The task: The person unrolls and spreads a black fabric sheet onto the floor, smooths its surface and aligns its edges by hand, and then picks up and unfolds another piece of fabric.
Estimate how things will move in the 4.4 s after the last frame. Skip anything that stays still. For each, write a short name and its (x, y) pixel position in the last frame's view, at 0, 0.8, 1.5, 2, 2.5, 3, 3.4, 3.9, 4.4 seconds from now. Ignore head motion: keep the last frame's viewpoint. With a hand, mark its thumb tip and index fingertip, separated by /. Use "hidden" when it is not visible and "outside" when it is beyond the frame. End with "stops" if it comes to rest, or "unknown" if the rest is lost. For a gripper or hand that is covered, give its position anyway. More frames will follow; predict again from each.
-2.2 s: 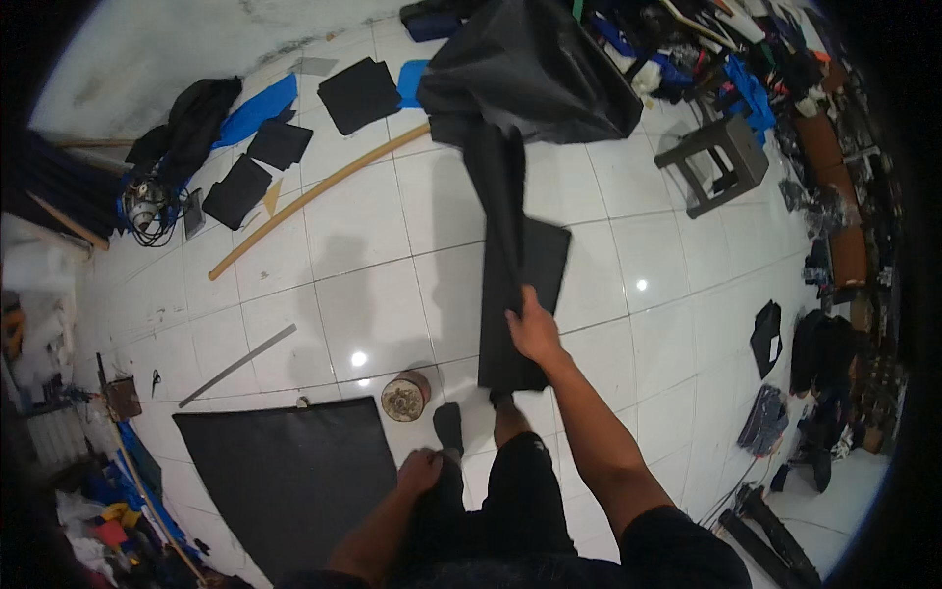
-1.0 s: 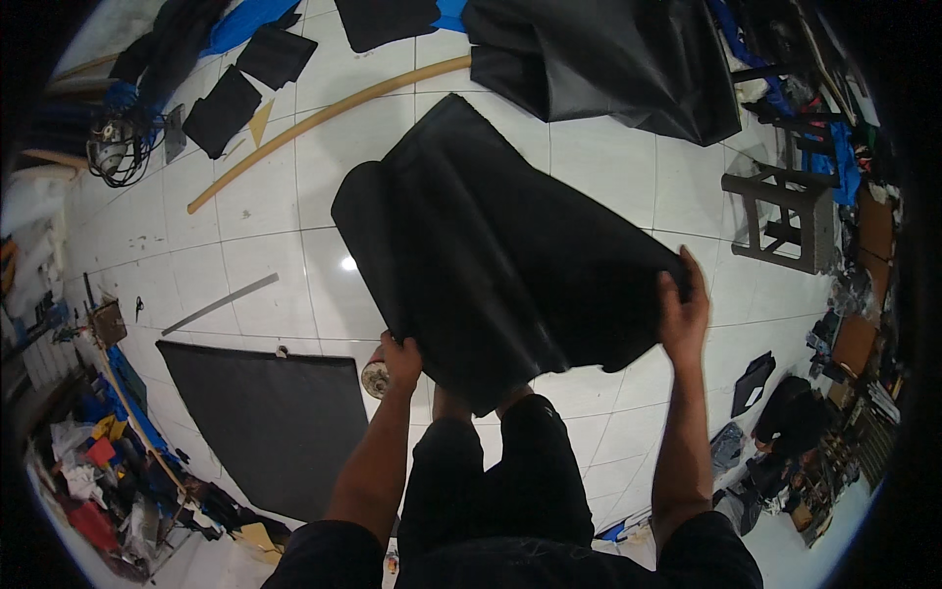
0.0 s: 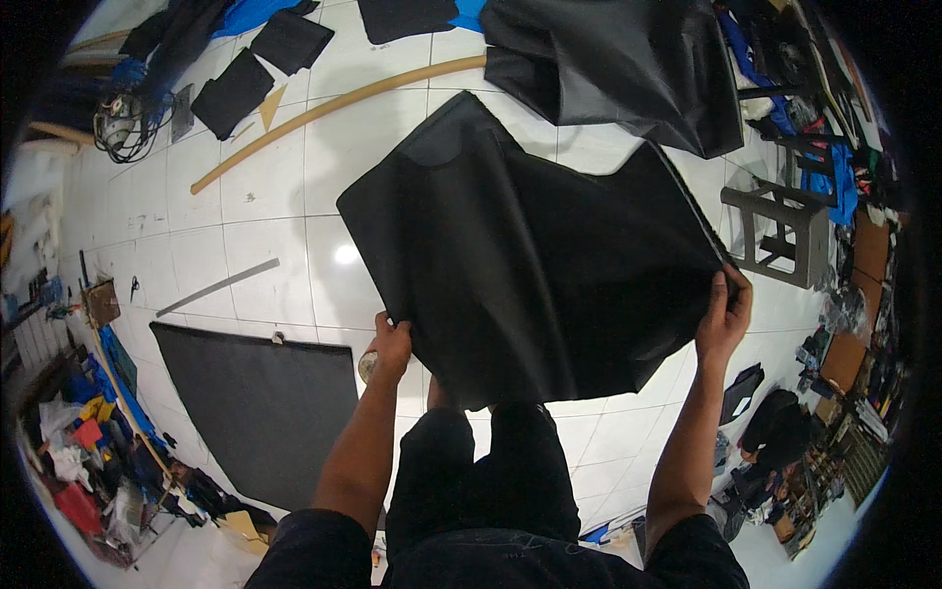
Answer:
black fabric sheet: (478, 265) (430, 264) (468, 263) (460, 264) (458, 259) (464, 249) (433, 185) (461, 257) (462, 262)
folded black fabric sheet: (633, 265) (557, 243) (576, 193) (542, 214) (545, 212) (545, 179) (557, 250) (555, 186) (553, 218)
left hand: (408, 323)/(396, 314) (404, 320)/(392, 312) (398, 319)/(389, 309) (388, 317)/(379, 307) (392, 316)/(381, 306) (391, 315)/(384, 308) (401, 315)/(400, 306) (408, 315)/(404, 308) (427, 307)/(434, 304)
right hand: (721, 277)/(725, 269) (467, 357)/(492, 323) (580, 319)/(606, 305) (535, 329)/(539, 338) (537, 331)/(547, 336) (508, 271)/(511, 272) (458, 291)/(464, 273) (452, 331)/(448, 314) (435, 345)/(430, 328)

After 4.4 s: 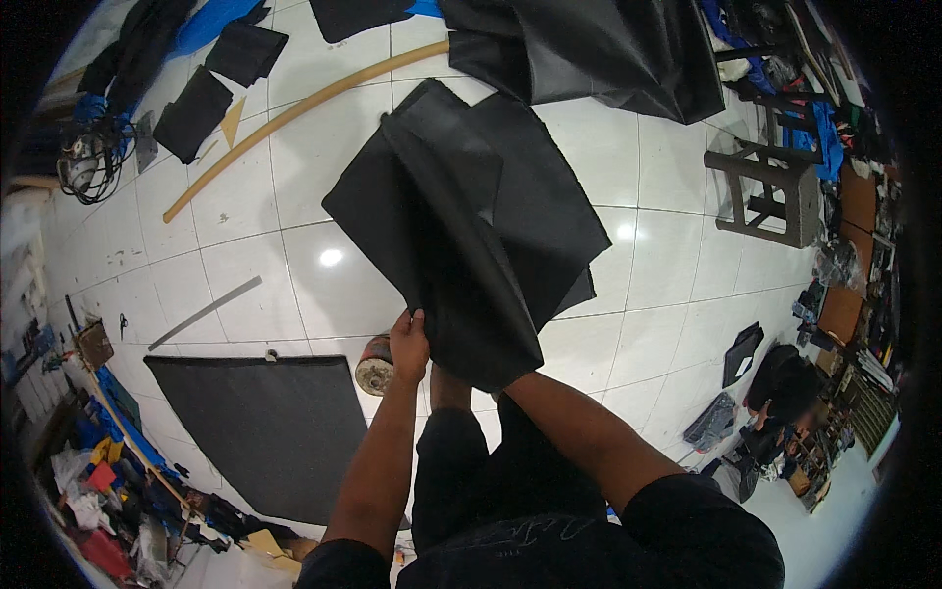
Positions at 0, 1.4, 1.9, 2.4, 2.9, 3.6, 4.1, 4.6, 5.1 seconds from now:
black fabric sheet: (449, 258) (154, 508) (299, 547) outside outside outside outside outside outside
folded black fabric sheet: (537, 199) (510, 199) (506, 185) stops
left hand: (419, 309)/(425, 305) (124, 578)/(114, 557) unknown
right hand: (431, 347)/(424, 329) (571, 375)/(575, 353) (617, 430)/(630, 412) (477, 543)/(510, 543) (497, 569)/(503, 565) outside outside outside outside

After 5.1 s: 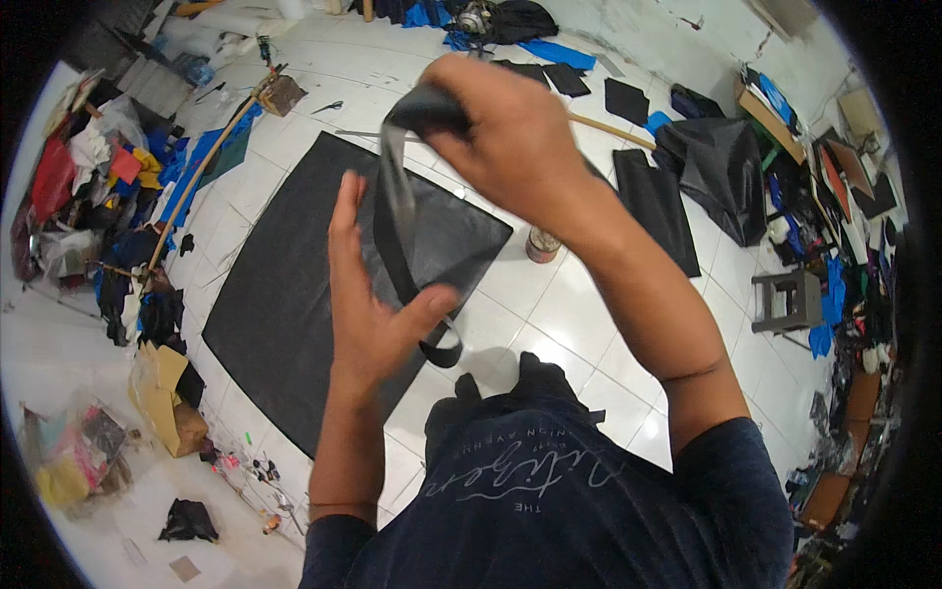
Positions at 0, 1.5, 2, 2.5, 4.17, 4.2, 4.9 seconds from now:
black fabric sheet: (397, 221) (329, 375) (326, 406) (191, 356) (162, 273) (161, 274) (179, 253)
left hand: (464, 300)/(344, 186) (337, 480)/(344, 487) (292, 478)/(294, 465) (116, 415)/(113, 422) (104, 428)/(106, 435) (108, 427)/(110, 434) (134, 369)/(133, 370)
right hand: (431, 124)/(433, 95) (424, 339)/(405, 327) (333, 348)/(318, 333) (318, 256)/(307, 244) (299, 109)/(303, 105) (296, 105)/(300, 101) (250, 104)/(263, 96)

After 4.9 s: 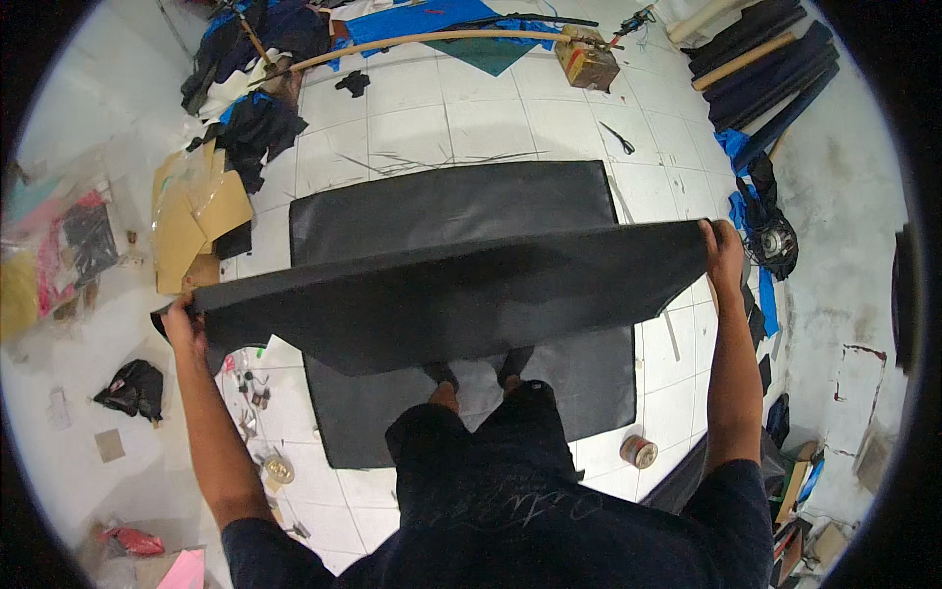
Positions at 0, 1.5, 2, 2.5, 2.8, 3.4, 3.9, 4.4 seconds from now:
black fabric sheet: (449, 299) (487, 249) (491, 247) (495, 245) (493, 242) (498, 245) (483, 243) (433, 260)
left hand: (188, 294)/(182, 285) (347, 327)/(348, 327) (344, 328)/(342, 330) (343, 325)/(340, 329) (339, 320)/(333, 325) (348, 319)/(329, 317) (338, 321)/(328, 326) (352, 328)/(342, 336)
right hand: (705, 221)/(714, 227) (576, 300)/(577, 292) (586, 299)/(594, 301) (601, 277)/(619, 279) (583, 287)/(591, 289) (587, 287)/(598, 291) (577, 278)/(595, 283) (561, 295)/(576, 287)

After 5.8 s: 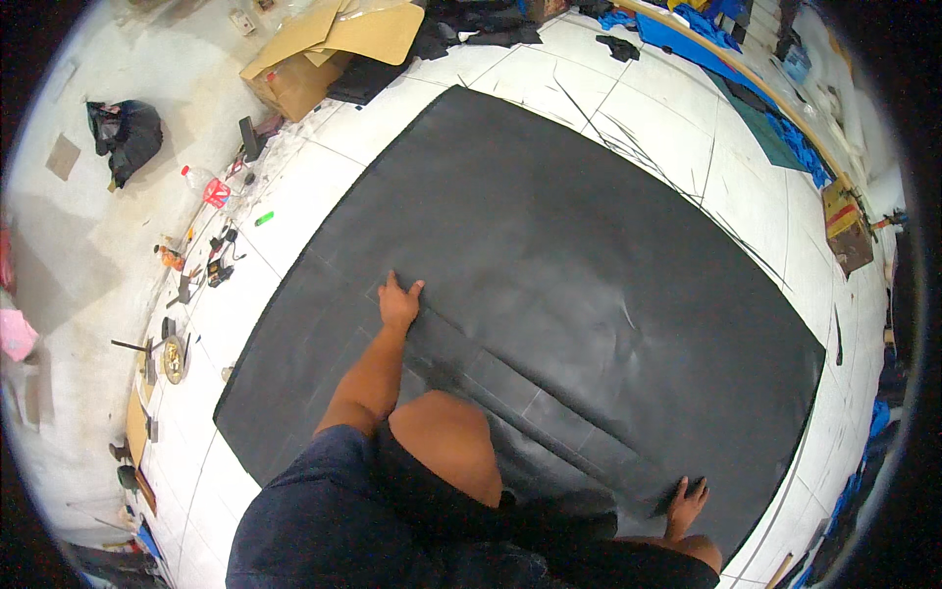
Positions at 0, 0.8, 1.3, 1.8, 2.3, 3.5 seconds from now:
black fabric sheet: (559, 294) (652, 346) (663, 353) (663, 350) (614, 470) (614, 470)
left hand: (422, 284)/(389, 271) (432, 295)/(411, 271) (430, 297)/(413, 267) (428, 305)/(411, 277) (469, 362)/(462, 352) outside
right hand: (685, 481)/(706, 478) (684, 476)/(701, 481) (681, 472)/(698, 478) (680, 477)/(696, 482) (649, 549)/(643, 546) outside

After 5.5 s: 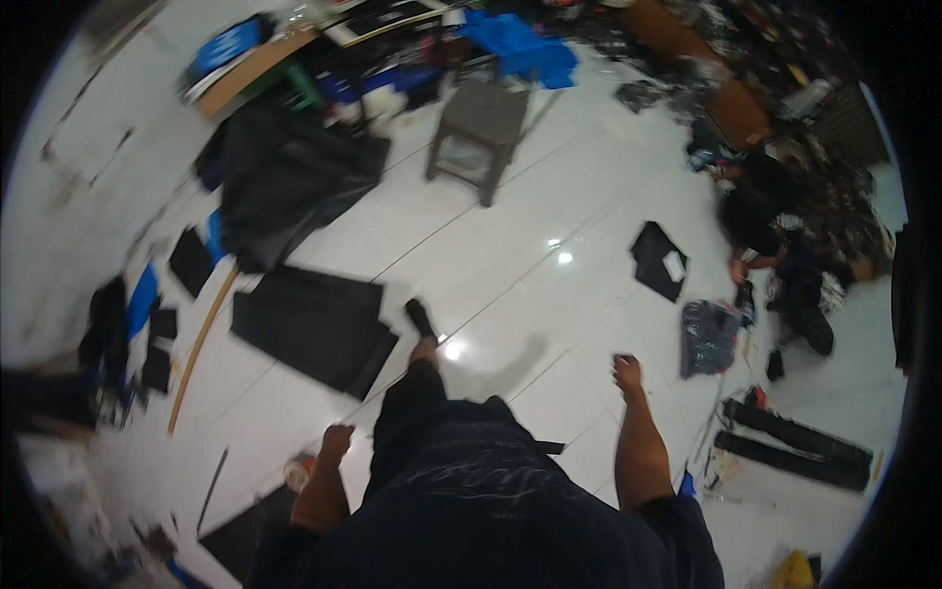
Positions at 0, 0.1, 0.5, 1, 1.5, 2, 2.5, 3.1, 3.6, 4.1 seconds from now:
large glossy black fabric sheet: (291, 180) (291, 180) (291, 180) (291, 180) (281, 189) (274, 194) (213, 260) (156, 415) (188, 558) outside
left hand: (353, 434)/(354, 431) (356, 415)/(353, 411) (312, 258)/(312, 266) (383, 319)/(389, 326) (416, 244)/(424, 258) (451, 276)/(458, 289) (540, 383)/(544, 384) (553, 458)/(557, 450) (543, 558)/(547, 549) outside
right hand: (611, 358)/(612, 359) (591, 320)/(590, 314) (418, 227)/(426, 225) (388, 184)/(394, 179) (355, 173)/(360, 168) (256, 139)/(261, 141) (93, 183)/(101, 181) unknown

